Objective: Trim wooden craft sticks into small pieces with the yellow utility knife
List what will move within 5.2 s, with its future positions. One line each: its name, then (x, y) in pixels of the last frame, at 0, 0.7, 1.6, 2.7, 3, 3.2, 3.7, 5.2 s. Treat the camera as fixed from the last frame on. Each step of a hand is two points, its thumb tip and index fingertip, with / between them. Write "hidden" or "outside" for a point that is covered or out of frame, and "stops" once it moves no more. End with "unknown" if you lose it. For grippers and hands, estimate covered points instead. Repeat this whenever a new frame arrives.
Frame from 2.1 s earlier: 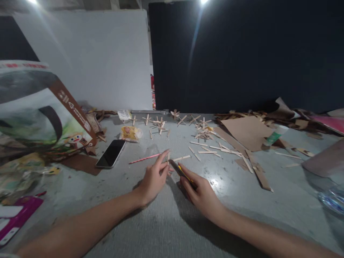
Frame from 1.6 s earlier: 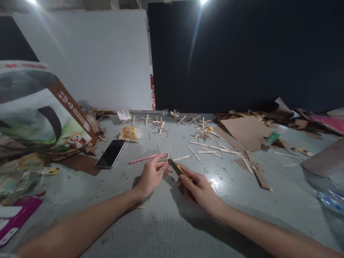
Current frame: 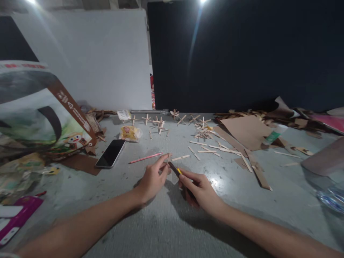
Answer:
yellow utility knife: (181, 175) (180, 175) (187, 168) (185, 168) (186, 164) (184, 166) (183, 169) (182, 174)
left hand: (169, 166)/(171, 156) (169, 164)/(169, 150) (177, 172)/(176, 171) (170, 159)/(162, 159) (171, 162)/(162, 157) (171, 161)/(165, 158) (171, 162)/(163, 157) (170, 168)/(170, 160)
right hand: (178, 174)/(178, 187) (178, 174)/(179, 188) (180, 170)/(181, 171) (185, 173)/(186, 163) (186, 172)/(185, 163) (184, 171)/(183, 165) (183, 174)/(175, 166) (184, 178)/(174, 170)

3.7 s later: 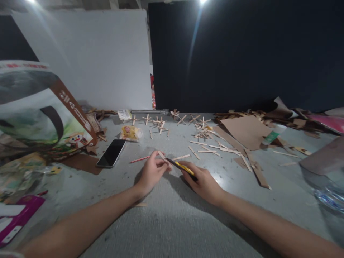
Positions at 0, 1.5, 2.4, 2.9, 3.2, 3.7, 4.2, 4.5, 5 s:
yellow utility knife: (184, 168) (183, 173) (184, 175) (184, 176) (183, 176) (182, 175) stops
left hand: (172, 161)/(164, 157) (170, 167)/(171, 160) stops
right hand: (183, 173)/(176, 165) (184, 177)/(175, 169) (185, 180)/(175, 169) (187, 180)/(175, 170) (187, 180)/(176, 170) (187, 181)/(175, 170) (185, 179)/(175, 170) (185, 179)/(176, 174) (184, 176)/(177, 172)

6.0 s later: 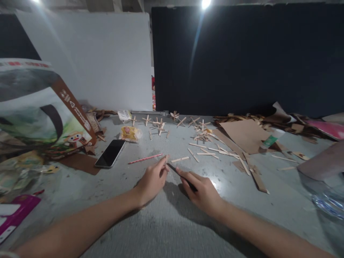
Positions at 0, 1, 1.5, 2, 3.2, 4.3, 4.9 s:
yellow utility knife: (183, 178) (186, 173) (184, 174) (184, 174) (185, 173) (185, 169) (185, 168)
left hand: (166, 168)/(170, 156) (170, 163)/(162, 163) (171, 164)/(164, 165) (171, 165)/(166, 165) (173, 164)/(166, 164) (172, 162)/(166, 162) (169, 157)/(166, 163)
right hand: (184, 180)/(175, 171) (184, 176)/(176, 165) (183, 178)/(174, 167) (183, 177)/(174, 167) (183, 168)/(176, 163) (184, 167)/(178, 165) (182, 167)/(179, 171)

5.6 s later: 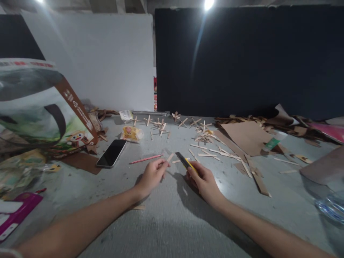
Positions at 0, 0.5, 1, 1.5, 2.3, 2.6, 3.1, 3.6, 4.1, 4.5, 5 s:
yellow utility knife: (189, 166) (189, 168) (187, 171) (188, 170) (188, 172) (189, 171) (182, 185) (179, 191) (188, 170) (186, 170) (185, 171)
wooden craft stick: (169, 160) (174, 177) (175, 176) (176, 173) (173, 166) (173, 167) (176, 169) (174, 168) (166, 159) stops
left hand: (170, 161)/(169, 167) (178, 177)/(178, 183) (178, 175)/(175, 180) (179, 174)/(176, 175) (178, 169)/(173, 172) (179, 169)/(173, 172) (180, 176)/(181, 179) (181, 175)/(176, 185) (174, 162)/(172, 170) stops
right hand: (186, 166)/(183, 169) (182, 171)/(184, 174) (180, 174)/(186, 182) (181, 172)/(187, 180) (180, 175)/(188, 183) (181, 174)/(188, 181) (185, 183)/(182, 183) (185, 189)/(176, 182) (187, 172)/(184, 166) (186, 174)/(179, 165) (185, 175)/(178, 165)

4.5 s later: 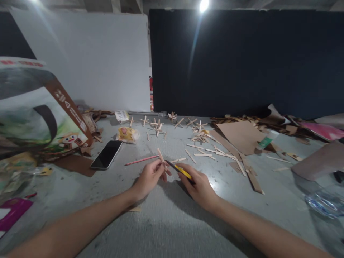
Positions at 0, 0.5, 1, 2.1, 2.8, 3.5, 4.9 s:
left hand: (169, 163)/(168, 168) (170, 165)/(169, 171) (170, 165)/(169, 174) (169, 165)/(167, 177) (167, 170)/(167, 178) (167, 166)/(164, 156) (169, 172)/(170, 155)
right hand: (181, 175)/(175, 166) (181, 176)/(174, 167) (181, 176)/(173, 165) (179, 175)/(171, 166) (180, 178)/(171, 169) (180, 175)/(172, 166) (183, 180)/(176, 179)

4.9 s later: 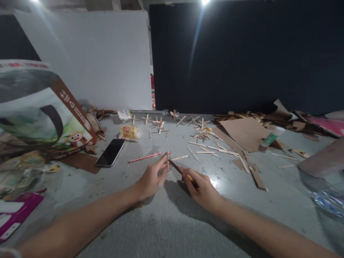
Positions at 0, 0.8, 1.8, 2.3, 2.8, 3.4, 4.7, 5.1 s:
yellow utility knife: (185, 174) (186, 173) (182, 170) (184, 165) (184, 170) (182, 170) (183, 174) (182, 173)
left hand: (171, 168)/(171, 152) (171, 164)/(173, 152) (171, 163)/(167, 168) (171, 160)/(168, 162) (171, 160)/(166, 157) (172, 162)/(168, 158) (168, 166)/(168, 159) (168, 165)/(167, 159)
right hand: (185, 176)/(177, 175) (186, 174)/(179, 170) (188, 171)/(179, 166) (188, 167)/(181, 163) (183, 172)/(176, 163) (182, 173)/(175, 164) (181, 175)/(173, 169) (181, 175)/(174, 170)

